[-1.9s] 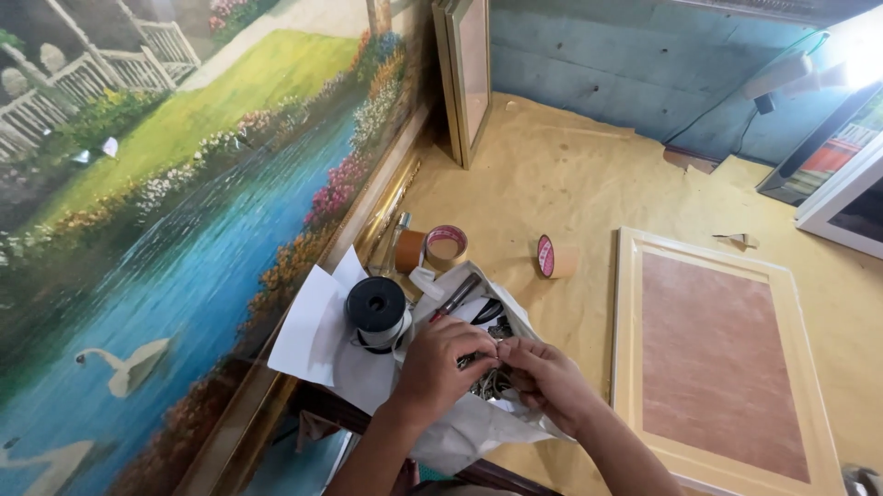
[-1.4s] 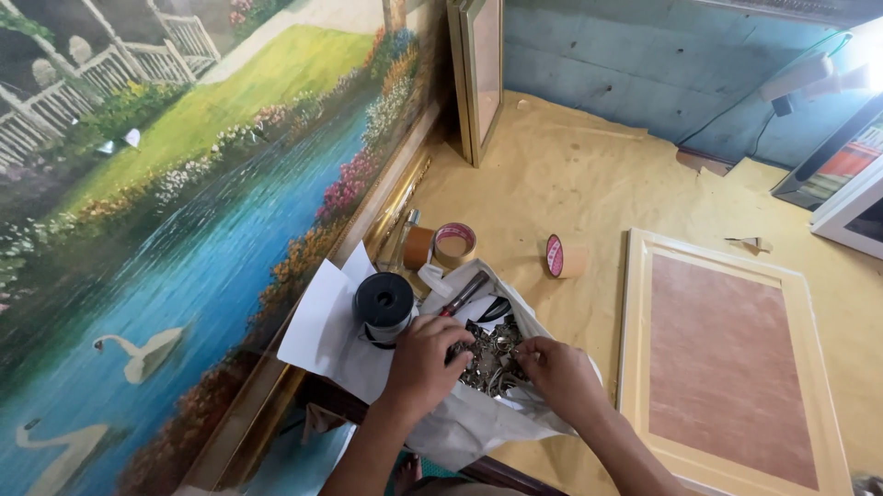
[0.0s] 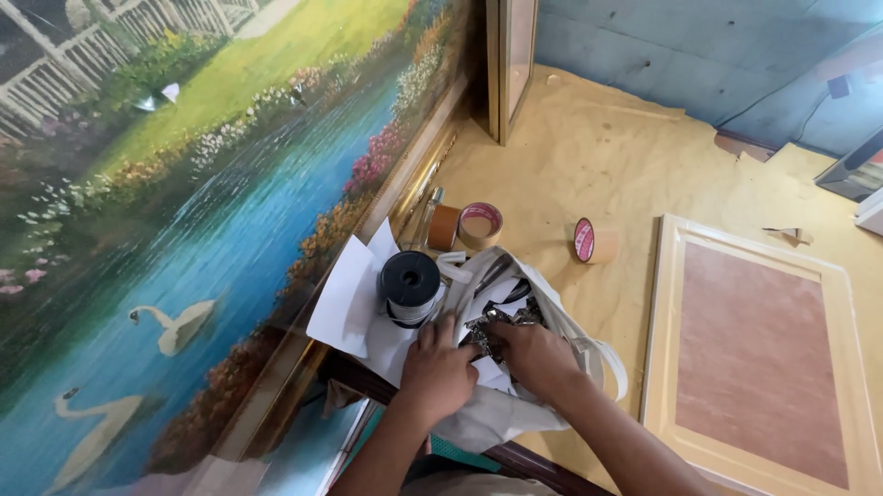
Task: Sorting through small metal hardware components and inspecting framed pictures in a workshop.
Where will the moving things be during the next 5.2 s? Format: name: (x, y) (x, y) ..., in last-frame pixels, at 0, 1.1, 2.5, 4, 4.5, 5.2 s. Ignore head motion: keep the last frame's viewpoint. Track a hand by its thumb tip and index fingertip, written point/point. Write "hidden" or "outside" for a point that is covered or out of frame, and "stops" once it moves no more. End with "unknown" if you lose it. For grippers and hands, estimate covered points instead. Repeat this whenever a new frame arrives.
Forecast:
pile of small metal hardware: (493, 335) (499, 329) (492, 335) (501, 367) (513, 342) (506, 335)
left hand: (469, 366)/(479, 351) (464, 362)/(469, 326) (459, 360)/(471, 349) (479, 408)/(466, 377) (475, 413)/(459, 349) (452, 419)/(443, 389)
right hand: (511, 344)/(490, 335) (526, 357)/(490, 329) (520, 355)/(502, 333) (510, 355)/(509, 344) (485, 386)/(465, 372) (483, 389)/(479, 380)

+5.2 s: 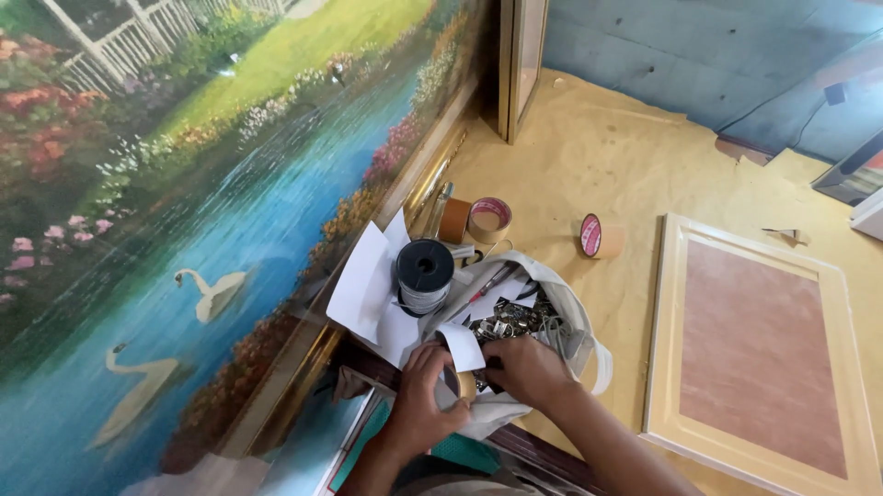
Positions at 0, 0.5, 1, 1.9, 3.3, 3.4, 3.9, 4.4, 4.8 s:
thin tape roll with pink core: (454, 382) (465, 387) (455, 382) (536, 317) stops
pile of small metal hardware: (513, 324) (515, 350) (487, 355) (482, 354) (476, 360) (477, 363) (477, 356) (483, 359) (486, 343)
left hand: (462, 401)/(453, 373) (481, 405)/(481, 354) (472, 420)/(455, 370) (475, 425)/(455, 421) (453, 399)/(457, 394) (454, 399)/(457, 394) (453, 396)/(460, 386) (457, 392)/(462, 382) (458, 393)/(455, 376)
right hand: (491, 376)/(487, 367) (493, 316)/(501, 355) (499, 333)/(512, 323) (502, 365)/(501, 363) (500, 371)/(478, 351) (502, 365)/(487, 346) (501, 370)/(497, 371) (508, 342)/(504, 344) (480, 383)/(477, 377)

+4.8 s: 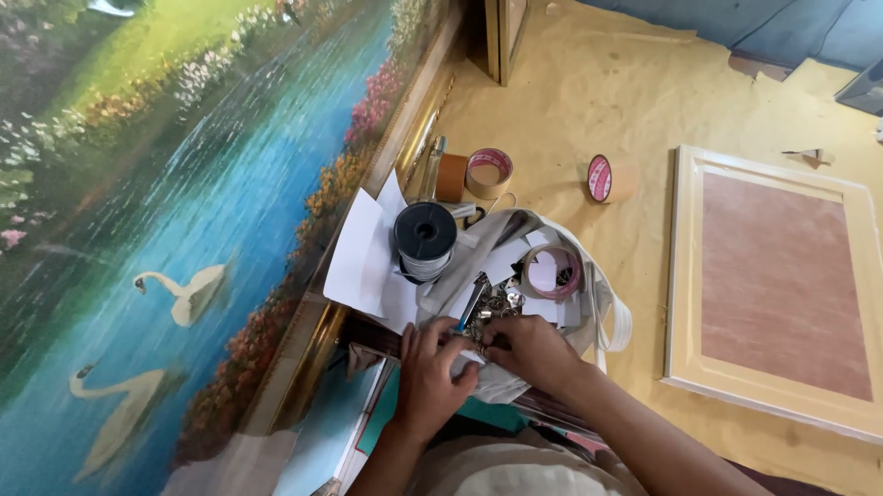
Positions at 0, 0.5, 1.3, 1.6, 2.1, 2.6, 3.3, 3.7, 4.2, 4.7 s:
cream canvas tote bag: (508, 303) (504, 304) (519, 304) (523, 304) (540, 304) (544, 303) (543, 306) (546, 310) stops
pile of small metal hardware: (497, 306) (494, 316) (510, 316) (510, 316) (510, 316) (530, 308) (578, 300) stops
left hand: (473, 364)/(468, 346) (470, 358)/(461, 314) (472, 321)/(473, 284) (474, 323)/(474, 285) (563, 373)/(561, 360) (545, 338)/(535, 339) (546, 344)/(559, 328) (531, 333)/(513, 334) (582, 396)/(578, 388) (531, 385)/(545, 378)
right hand: (495, 350)/(491, 344) (504, 341)/(479, 331) (532, 324)/(508, 306) (560, 325)/(547, 307) (587, 341)/(566, 335) (564, 333)/(560, 327) (585, 352)/(562, 345) (594, 343)/(588, 301) (617, 333)/(599, 328) (570, 353)/(564, 337)

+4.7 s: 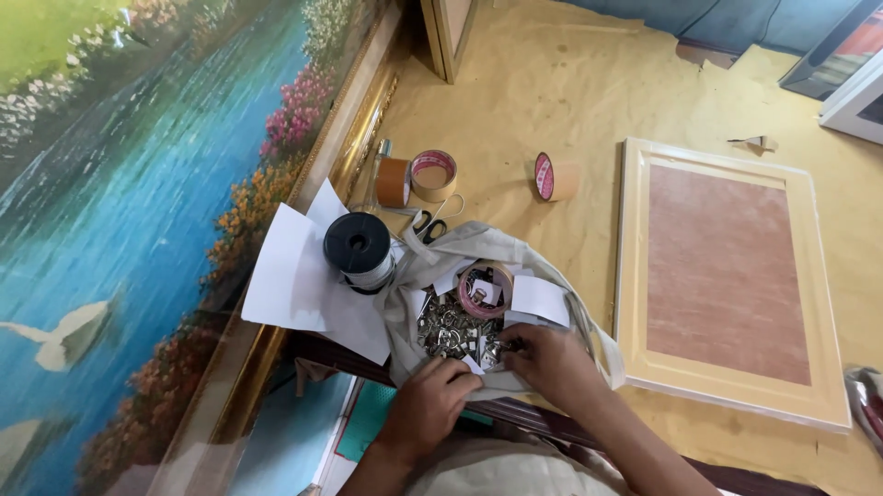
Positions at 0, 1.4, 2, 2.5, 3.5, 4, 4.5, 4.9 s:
cream canvas tote bag: (488, 314) (479, 310) (475, 312) stops
left hand: (467, 394)/(481, 385) (463, 409)/(464, 407) (452, 415)/(440, 392) (450, 419)/(441, 392) (469, 341)/(470, 332) (489, 316)/(499, 298) (467, 319)/(474, 324) (521, 311)/(514, 315)
right hand: (509, 358)/(504, 341) (459, 378)/(449, 353) (459, 373)/(424, 360) (499, 362)/(487, 354) (528, 309)/(515, 289) (512, 315)/(505, 294) (530, 313)/(509, 300) (516, 341)/(511, 341)

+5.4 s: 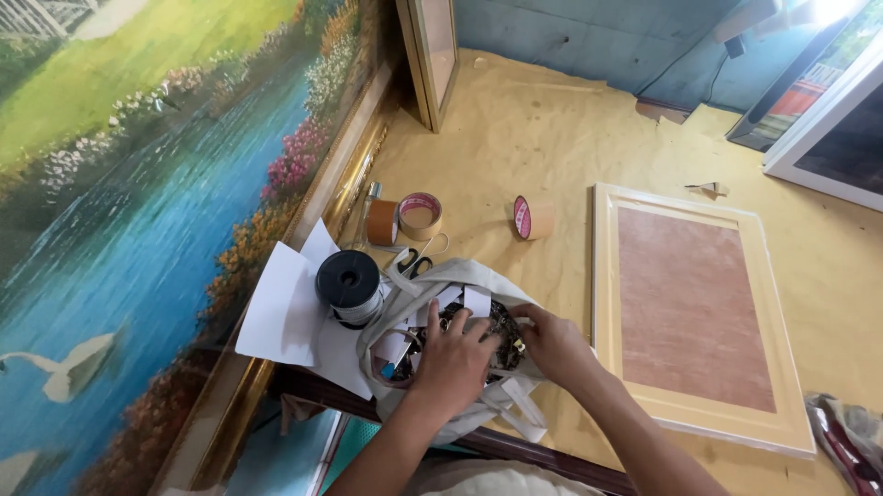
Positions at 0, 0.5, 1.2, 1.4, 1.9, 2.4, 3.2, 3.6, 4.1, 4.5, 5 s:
pile of small metal hardware: (497, 340) (497, 340) (501, 344) (497, 340) (514, 348) (514, 348) (514, 348) (514, 348) (514, 348) (514, 348) (512, 340)
left hand: (487, 362)/(496, 345) (496, 362)/(489, 346) (498, 368)/(496, 351) (495, 365)/(490, 352) (494, 367)/(494, 339) (503, 372)/(501, 346) (502, 375)/(507, 356) (505, 375)/(513, 339) (504, 374)/(507, 353) (506, 373)/(509, 337) (503, 375)/(501, 363)
right hand: (527, 328)/(514, 314) (528, 329)/(514, 328) (529, 346)/(505, 338) (517, 334)/(501, 304) (548, 343)/(526, 341) (550, 355)/(529, 351) (542, 360)/(528, 353) (539, 378)/(515, 344) (544, 337)/(529, 326) (545, 339)/(529, 320) (541, 352)/(529, 349)

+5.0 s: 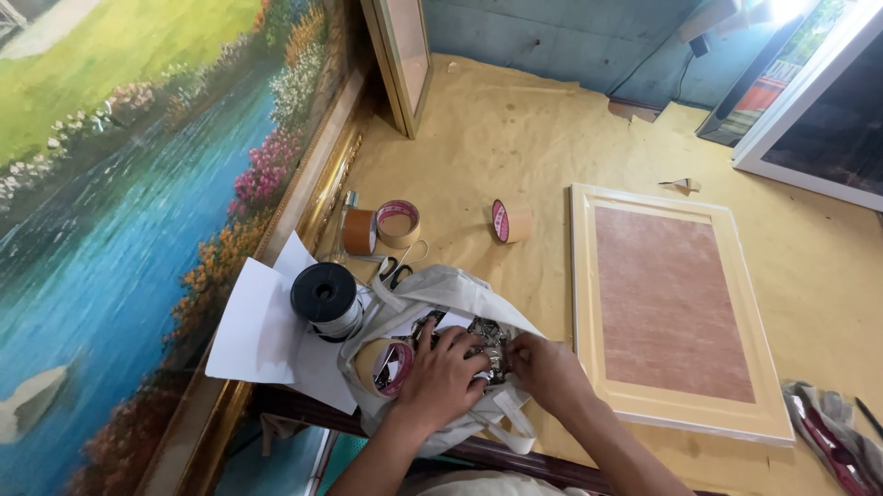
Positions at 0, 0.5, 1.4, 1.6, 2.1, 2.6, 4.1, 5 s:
pile of small metal hardware: (490, 347) (488, 345) (481, 345) (482, 346) (473, 331) (464, 335) (461, 335) (470, 339)
left hand: (486, 381)/(483, 369) (485, 381)/(485, 364) (485, 368)/(462, 317) (474, 358)/(468, 316) (456, 349)/(441, 330) (441, 361)/(459, 361) (438, 357)/(454, 372) (444, 356)/(452, 342)
right hand: (523, 355)/(512, 352) (520, 345)/(509, 348) (519, 353)/(496, 350) (488, 333)/(484, 311) (488, 307)/(479, 298) (493, 341)/(484, 339) (475, 341)/(471, 333) (498, 325)/(513, 331)

